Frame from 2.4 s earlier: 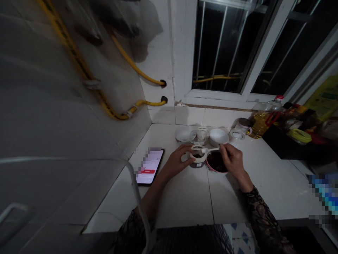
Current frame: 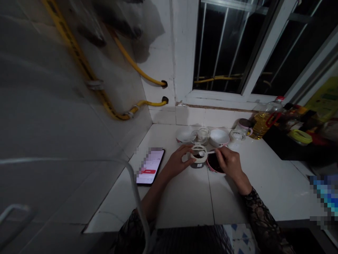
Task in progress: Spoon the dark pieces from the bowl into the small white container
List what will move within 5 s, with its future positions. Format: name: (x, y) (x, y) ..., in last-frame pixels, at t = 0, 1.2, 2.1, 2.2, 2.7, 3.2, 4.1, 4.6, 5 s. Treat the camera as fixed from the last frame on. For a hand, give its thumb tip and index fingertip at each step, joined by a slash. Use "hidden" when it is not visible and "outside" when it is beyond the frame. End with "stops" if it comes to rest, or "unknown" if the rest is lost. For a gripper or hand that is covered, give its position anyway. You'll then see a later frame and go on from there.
small white plastic spoon: (208, 153) (220, 159) (220, 153) (220, 150) (215, 149) (217, 158) (217, 149) (220, 151) (217, 158)
right hand: (216, 150)/(216, 156) (224, 150)/(230, 159) (227, 145)/(233, 155) (228, 142)/(232, 154) (226, 145)/(224, 152) (221, 150)/(224, 160) (226, 142)/(229, 154) (228, 145)/(228, 154) (222, 150)/(226, 160)

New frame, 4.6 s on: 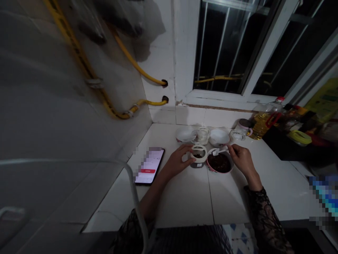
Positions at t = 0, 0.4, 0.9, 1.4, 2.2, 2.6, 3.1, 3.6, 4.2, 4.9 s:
small white plastic spoon: (220, 151) (217, 158) (219, 155) (219, 150) (215, 157) (218, 157) (219, 155) (210, 149) (215, 156) (219, 156)
right hand: (227, 145)/(228, 154) (221, 150)/(226, 160) (226, 147)/(231, 157) (227, 144)/(231, 154) (220, 151)/(220, 157) (222, 148)/(228, 158) (225, 148)/(231, 157) (222, 146)/(222, 155) (222, 150)/(223, 157) (225, 148)/(231, 158)

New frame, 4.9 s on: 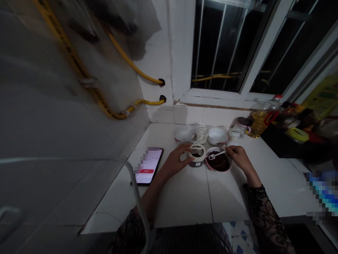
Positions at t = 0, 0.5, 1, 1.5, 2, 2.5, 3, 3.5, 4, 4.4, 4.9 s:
small white plastic spoon: (217, 155) (216, 158) (217, 156) (217, 148) (218, 150) (215, 158) (216, 156) (217, 156) (218, 155) (218, 153) (207, 148)
right hand: (223, 146)/(230, 156) (220, 151)/(228, 159) (223, 148)/(230, 157) (226, 142)/(230, 153) (227, 145)/(229, 155) (220, 151)/(223, 160) (222, 149)/(229, 158) (224, 148)/(232, 157) (225, 147)/(232, 156) (226, 146)/(232, 155) (216, 147)/(217, 155)

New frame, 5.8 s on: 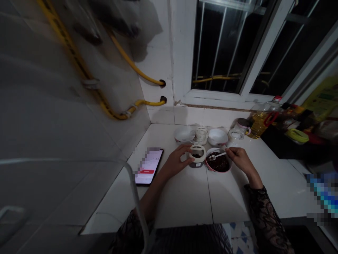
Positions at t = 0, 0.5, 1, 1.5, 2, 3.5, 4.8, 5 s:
small white plastic spoon: (218, 155) (218, 155) (218, 157) (218, 152) (206, 151) (219, 156) (205, 152) (218, 151)
right hand: (224, 149)/(231, 158) (224, 148)/(232, 158) (224, 149)/(231, 159) (225, 146)/(231, 155) (214, 150)/(214, 156) (224, 149)/(232, 158) (213, 150)/(215, 157) (226, 146)/(232, 156)

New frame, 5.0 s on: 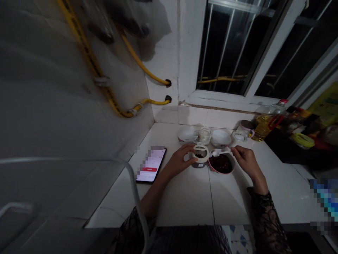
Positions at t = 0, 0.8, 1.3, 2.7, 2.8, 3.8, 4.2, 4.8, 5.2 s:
small white plastic spoon: (221, 152) (226, 161) (226, 160) (209, 154) (210, 153) (224, 157) (222, 154) (219, 151) (228, 158)
right hand: (230, 148)/(236, 158) (232, 153)/(242, 162) (231, 153)/(239, 162) (215, 153)/(215, 159) (219, 152)/(218, 158) (230, 150)/(237, 160) (230, 148)/(235, 158) (229, 148)/(231, 158) (234, 153)/(242, 162)

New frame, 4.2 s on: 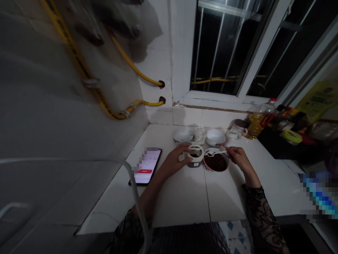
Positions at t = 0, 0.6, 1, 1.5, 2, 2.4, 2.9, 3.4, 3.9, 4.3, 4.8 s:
small white plastic spoon: (217, 152) (213, 150) (222, 157) (219, 156) (219, 156) (213, 148) (218, 152) (215, 159) (216, 158) (216, 157) (208, 148)
right hand: (224, 146)/(229, 156) (222, 146)/(225, 156) (227, 151)/(235, 159) (226, 149)/(233, 158) (225, 149)/(231, 158) (223, 145)/(225, 156) (226, 147)/(232, 157) (219, 153)/(225, 162) (221, 151)/(226, 160) (222, 150)/(228, 159) (217, 145)/(219, 155)

